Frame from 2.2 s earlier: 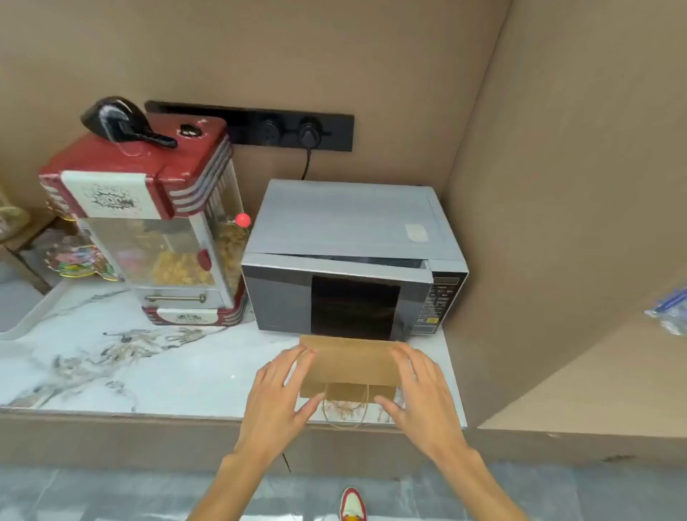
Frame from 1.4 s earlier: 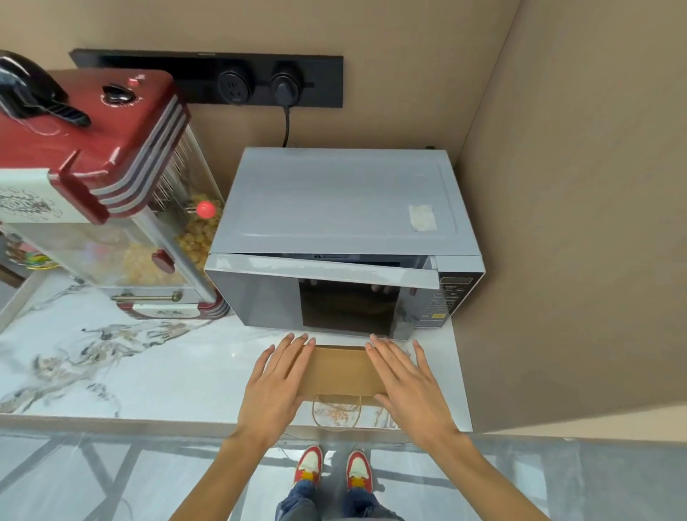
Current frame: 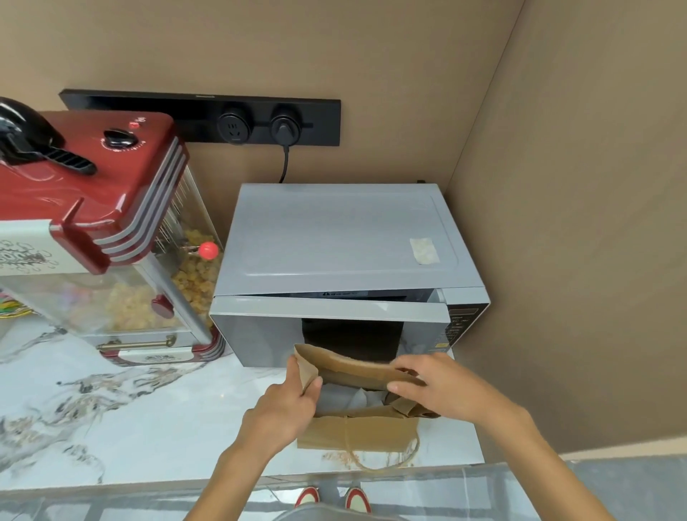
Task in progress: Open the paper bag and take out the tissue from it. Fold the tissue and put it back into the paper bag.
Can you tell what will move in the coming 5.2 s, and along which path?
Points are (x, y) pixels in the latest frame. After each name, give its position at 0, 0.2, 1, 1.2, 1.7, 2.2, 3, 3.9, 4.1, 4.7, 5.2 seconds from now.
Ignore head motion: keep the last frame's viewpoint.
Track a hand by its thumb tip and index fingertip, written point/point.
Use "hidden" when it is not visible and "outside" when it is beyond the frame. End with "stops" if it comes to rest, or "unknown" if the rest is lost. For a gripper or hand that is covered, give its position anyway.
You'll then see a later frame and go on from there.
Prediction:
brown paper bag: (360, 400) (361, 397) (370, 399) (372, 401) (375, 403) (379, 402) (375, 409) (372, 409) (369, 422) (400, 396) (400, 396)
white tissue: (346, 400) (346, 400) (346, 400) (346, 400) (346, 400) (335, 414) (337, 408) (353, 386) (370, 355) (429, 278) (423, 279)
left hand: (315, 373)/(293, 349) (306, 377)/(295, 342) (318, 386)/(295, 339) (294, 397)/(289, 341) (295, 401)/(297, 342) (307, 398)/(297, 343) (311, 394)/(296, 351) (307, 374)/(303, 336) (296, 366)/(310, 348) (375, 283)/(387, 259) (362, 239)/(375, 230)
right hand: (388, 385)/(386, 381) (413, 376)/(420, 379) (369, 430)/(330, 374) (379, 439)/(356, 376) (393, 462)/(365, 377) (366, 429)/(352, 403) (372, 415)/(367, 413) (403, 347)/(424, 375) (414, 313)/(405, 338) (482, 209)/(429, 224) (505, 197)/(449, 223)

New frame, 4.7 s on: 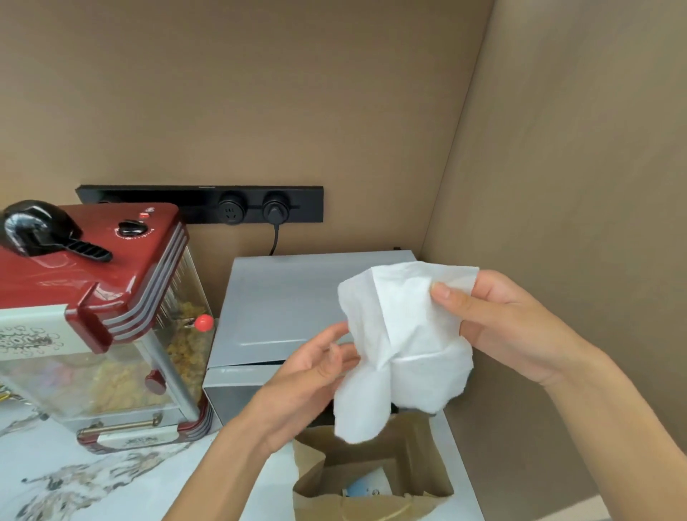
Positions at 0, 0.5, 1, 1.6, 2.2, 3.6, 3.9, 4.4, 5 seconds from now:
white tissue: (401, 342) (397, 342) (396, 344) (392, 334) (401, 343) (391, 333) (384, 341) (381, 325) (377, 346)
left hand: (359, 348)/(369, 325) (346, 312)/(356, 302) (341, 322)/(345, 300) (306, 315)/(324, 300) (309, 307)/(318, 323) (365, 295)/(377, 288) (359, 301)/(373, 293) (338, 300)/(363, 293) (331, 311)/(350, 326)
right hand: (436, 285)/(399, 296) (451, 275)/(415, 294) (437, 313)/(413, 309) (456, 312)/(429, 302) (477, 329)/(457, 312) (413, 295)/(393, 287) (397, 301)/(382, 290) (407, 301)/(391, 289) (405, 297)/(392, 292)

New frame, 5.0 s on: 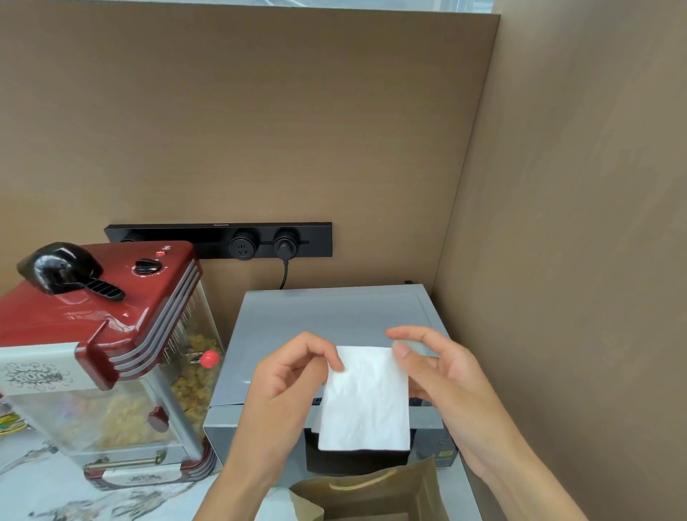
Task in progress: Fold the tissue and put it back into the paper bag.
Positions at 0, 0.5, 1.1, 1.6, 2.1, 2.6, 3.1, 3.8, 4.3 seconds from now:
white tissue: (365, 399) (369, 393) (351, 376) (348, 336) (352, 359) (348, 324) (344, 326) (346, 334) (361, 346)
left hand: (323, 357)/(340, 375) (361, 350)/(365, 356) (327, 319)/(316, 365) (315, 314)/(327, 336) (325, 295)/(321, 335) (306, 279)/(300, 323) (310, 277)/(316, 306) (342, 270)/(327, 301) (343, 270)/(346, 285)
right hand: (397, 345)/(385, 337) (377, 344)/(378, 353) (355, 329)/(362, 340) (360, 299)/(355, 310) (332, 309)/(347, 326) (347, 297)/(337, 301) (354, 278)/(352, 312) (404, 261)/(394, 295) (354, 306)/(368, 316)

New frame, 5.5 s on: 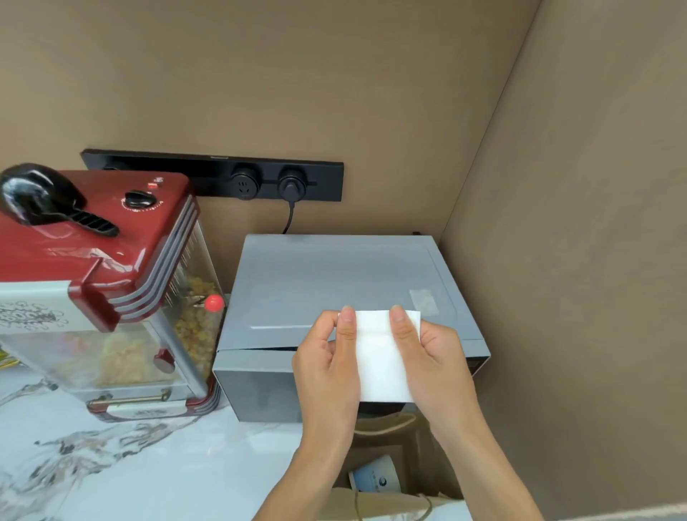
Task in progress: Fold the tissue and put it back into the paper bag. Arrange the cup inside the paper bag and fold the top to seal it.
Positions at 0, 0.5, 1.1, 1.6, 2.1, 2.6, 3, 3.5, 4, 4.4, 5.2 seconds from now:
brown paper bag: (392, 464) (392, 464) (369, 466) (373, 456) (376, 465) (371, 465) (374, 464) (374, 468) (379, 462) stops
white tissue: (380, 356) (434, 403) (435, 471) (383, 470) (349, 484) (328, 489) (329, 486) (327, 494) (335, 480) stops
blue and white paper cup: (376, 476) (376, 476) (376, 476) (376, 476) (376, 476) (376, 476) (376, 476) (376, 476) (374, 483) (368, 478) (354, 461)
left hand: (350, 311)/(363, 328) (311, 367)/(330, 393) (341, 447)/(327, 424) (349, 509)/(322, 397) (343, 515)/(318, 398) (334, 511)/(313, 396) (336, 514)/(316, 397) (339, 504)/(313, 397) (342, 509)/(319, 396) (343, 509)/(319, 397) (345, 503)/(317, 395)
right hand: (394, 309)/(374, 337) (437, 374)/(424, 379) (431, 432)/(418, 454) (381, 441)/(384, 444) (349, 480)/(350, 462) (328, 458)/(329, 455) (335, 459)/(331, 459) (319, 471)/(322, 466) (365, 479)/(365, 473) (390, 472)/(394, 459) (372, 488)/(366, 479)

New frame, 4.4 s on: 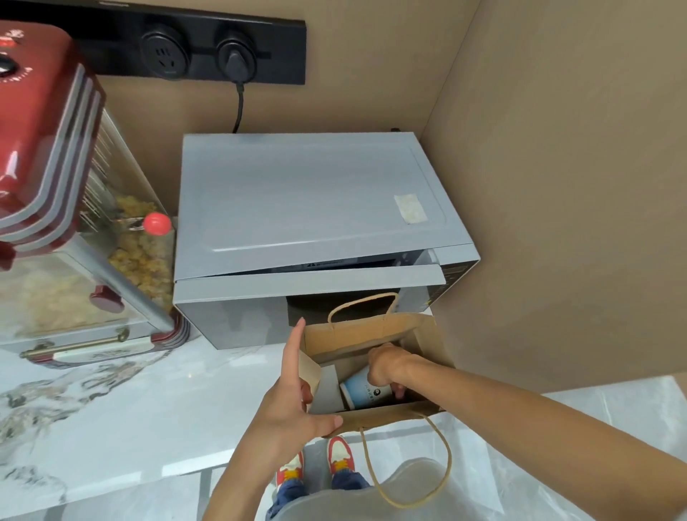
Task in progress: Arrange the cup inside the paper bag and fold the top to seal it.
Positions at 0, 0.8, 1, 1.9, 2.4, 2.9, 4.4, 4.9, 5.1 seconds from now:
brown paper bag: (374, 372) (373, 373) (376, 372) (374, 370) (377, 368) (374, 372) (363, 389) (357, 392) (358, 395)
blue and white paper cup: (366, 389) (349, 374) (349, 373) (351, 377) (363, 378) (363, 378) hidden hidden hidden
left hand: (343, 419)/(307, 320) (344, 414)/(304, 318) (344, 413)/(305, 316) (346, 411)/(305, 318) (339, 404)/(309, 318) (278, 343)/(287, 351) (325, 382)/(326, 367) (341, 368)/(346, 369) (339, 371)/(343, 367)
right hand: (378, 375)/(380, 364) (363, 392)/(356, 385) (366, 395)/(356, 387) (344, 397)/(361, 393) (419, 347)/(413, 360) (449, 329)/(436, 349) (403, 372)/(399, 361) (355, 374)/(352, 372) (368, 375)/(353, 371)

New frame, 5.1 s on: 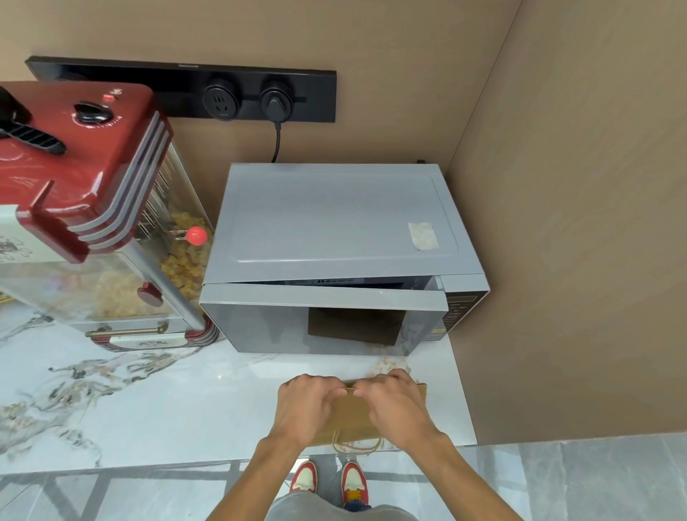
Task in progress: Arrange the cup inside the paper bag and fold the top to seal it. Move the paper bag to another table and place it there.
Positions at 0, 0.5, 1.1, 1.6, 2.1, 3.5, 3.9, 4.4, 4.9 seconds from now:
brown paper bag: (356, 413) (354, 413) (358, 414) (361, 417) (361, 418) (383, 321) (423, 166) (488, 40) (582, 121)
left hand: (340, 386)/(346, 383) (330, 382)/(334, 377) (317, 383)/(326, 386) (330, 382)/(329, 388) (316, 394)/(322, 398) (294, 282)/(288, 313) (266, 63)/(272, 107) outside outside
right hand: (368, 394)/(355, 388) (387, 392)/(375, 388) (394, 386)/(399, 402) (385, 384)/(403, 403) (391, 389)/(397, 394) (468, 279)/(479, 302) (585, 77)/(570, 103) outside outside

